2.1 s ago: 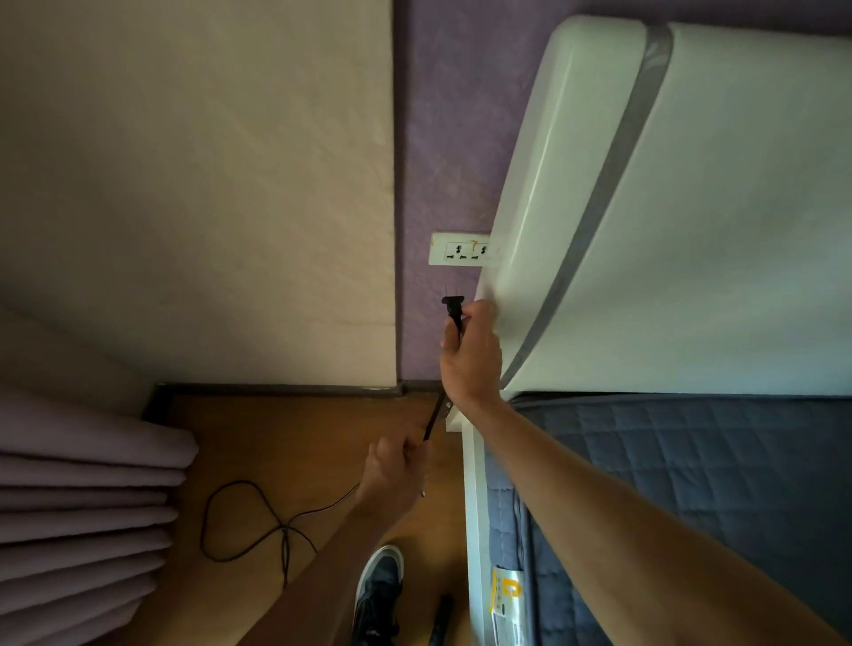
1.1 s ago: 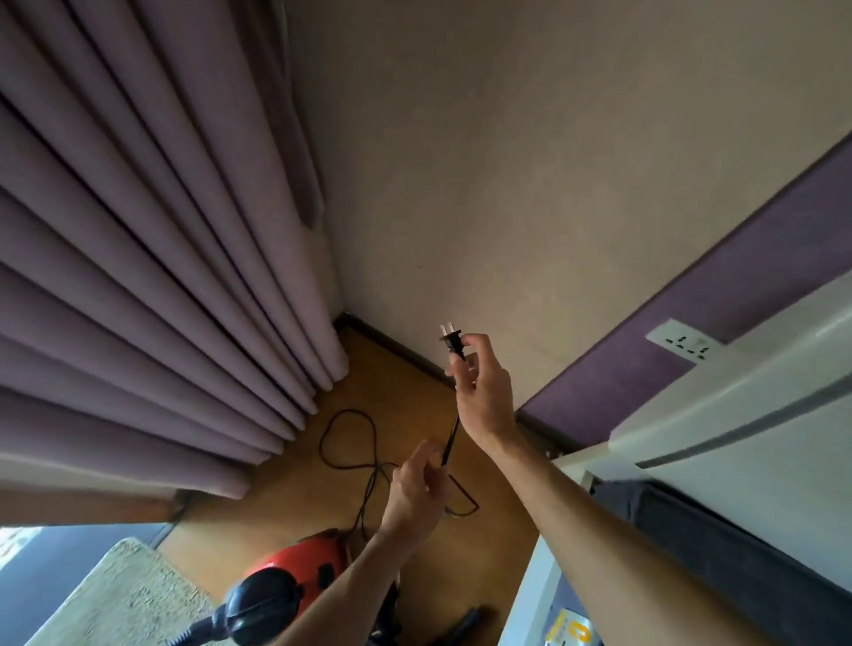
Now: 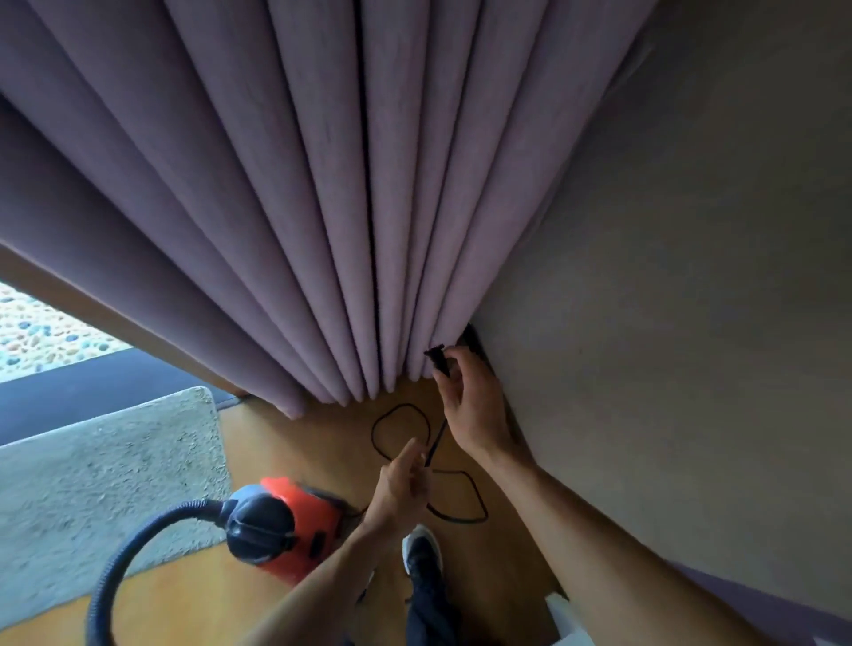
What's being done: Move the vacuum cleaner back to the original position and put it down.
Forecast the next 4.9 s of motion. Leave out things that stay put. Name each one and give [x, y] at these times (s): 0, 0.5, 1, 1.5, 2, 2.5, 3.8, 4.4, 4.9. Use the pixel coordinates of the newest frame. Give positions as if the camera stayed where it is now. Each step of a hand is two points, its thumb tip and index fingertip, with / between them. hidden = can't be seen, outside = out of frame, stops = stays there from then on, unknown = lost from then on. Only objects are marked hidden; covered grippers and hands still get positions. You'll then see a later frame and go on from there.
red and black canister vacuum cleaner: [282, 529] [282, 529] [282, 529] [282, 529] [282, 529] [282, 529] [284, 528] [283, 534] [255, 558]
black power plug with cord: [438, 358] [331, 392] [236, 486] [180, 548] [192, 544] [216, 538] [222, 535] [226, 530] [181, 558]
black ribbed vacuum hose: [122, 557] [122, 557] [122, 557] [122, 557] [122, 557] [122, 557] outside outside outside
left hand: [417, 472]/[427, 468] [375, 506]/[374, 495] [315, 584]/[309, 576] [269, 621]/[258, 613] [272, 586]/[264, 581] [289, 560]/[280, 558] outside outside outside
right hand: [437, 371]/[439, 353] [329, 404]/[329, 394] [238, 495]/[240, 484] [183, 553]/[185, 542] [197, 546]/[196, 537] [221, 538]/[221, 530] [232, 547]/[225, 528] [232, 543]/[236, 524] [191, 573]/[196, 551]

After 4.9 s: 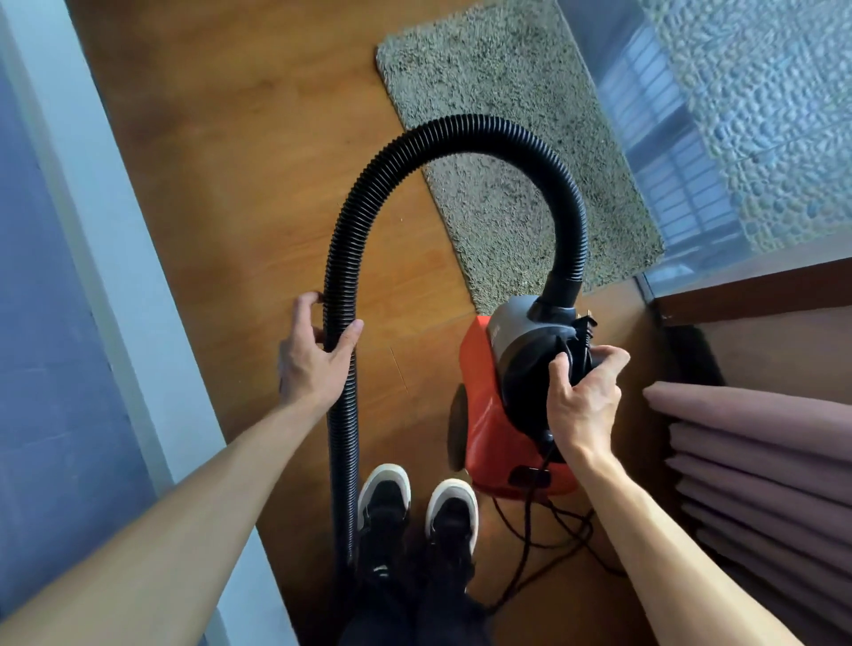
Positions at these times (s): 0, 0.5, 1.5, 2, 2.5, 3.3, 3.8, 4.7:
red and black canister vacuum cleaner: [519, 397] [568, 302] hidden hidden hidden hidden hidden hidden
black power plug with cord: [584, 332] [831, 36] hidden hidden hidden hidden hidden hidden
left hand: [358, 316]/[326, 298] [217, 56]/[139, 54] unknown
right hand: [565, 351]/[589, 349] [766, 111]/[826, 98] unknown

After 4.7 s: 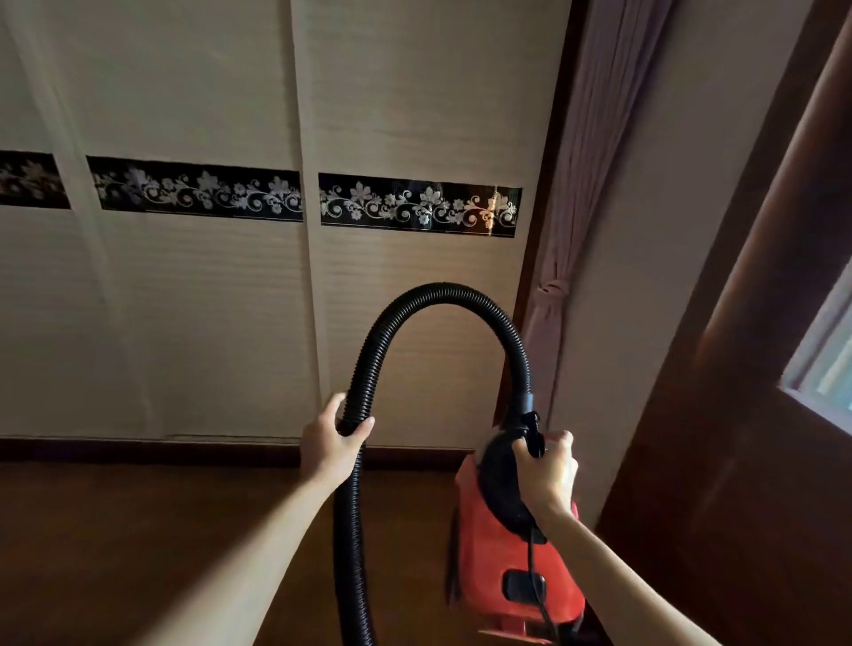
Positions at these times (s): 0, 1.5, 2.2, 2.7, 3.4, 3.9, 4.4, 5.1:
red and black canister vacuum cleaner: [513, 535] [409, 350] [444, 348] [463, 356] [466, 372] [469, 405] [469, 445] [471, 478]
black power plug with cord: [532, 428] [437, 312] [477, 323] [502, 341] [502, 370] [501, 409] [494, 453] [498, 481]
black ribbed vacuum hose: [366, 369] [363, 280] [424, 285] [466, 297] [502, 334] [505, 368] [499, 411] [498, 443]
left hand: [373, 417]/[350, 399] [361, 304]/[356, 294] [419, 303]/[417, 295] [458, 310]/[460, 302] [481, 345]/[487, 340] [481, 378]/[487, 374] [476, 418]/[483, 414] [477, 452]/[483, 448]
right hand: [520, 437]/[542, 444] [431, 316]/[440, 318] [470, 326]/[478, 328] [495, 343]/[499, 347] [494, 370]/[497, 373] [492, 407]/[492, 411] [488, 450]/[489, 454] [492, 479]/[493, 484]

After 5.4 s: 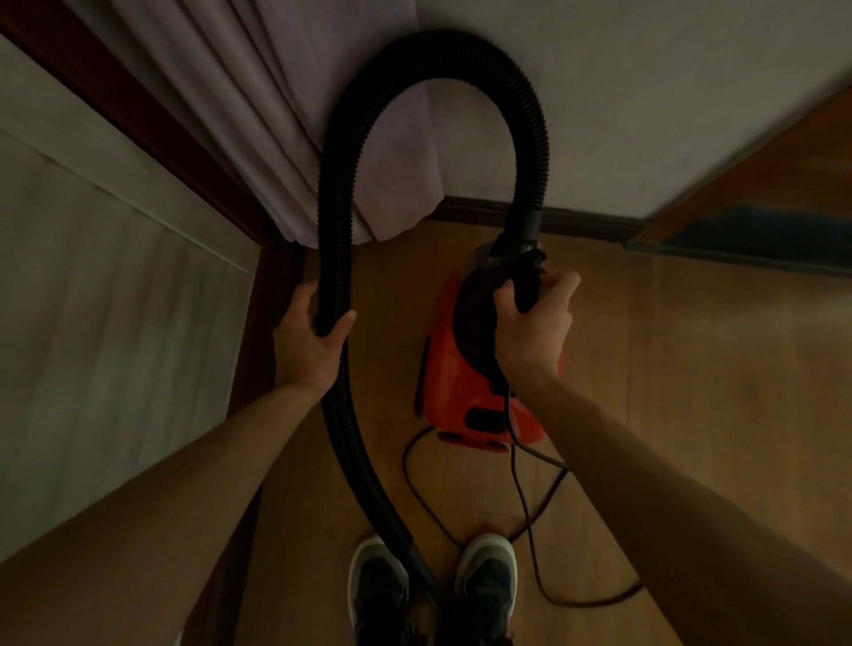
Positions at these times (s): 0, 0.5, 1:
black power plug with cord: [530, 265] [511, 276] [511, 272]
black ribbed vacuum hose: [334, 213] [333, 224] [335, 235]
right hand: [511, 280]/[536, 283] [498, 291]/[520, 294] [501, 283]/[519, 285]

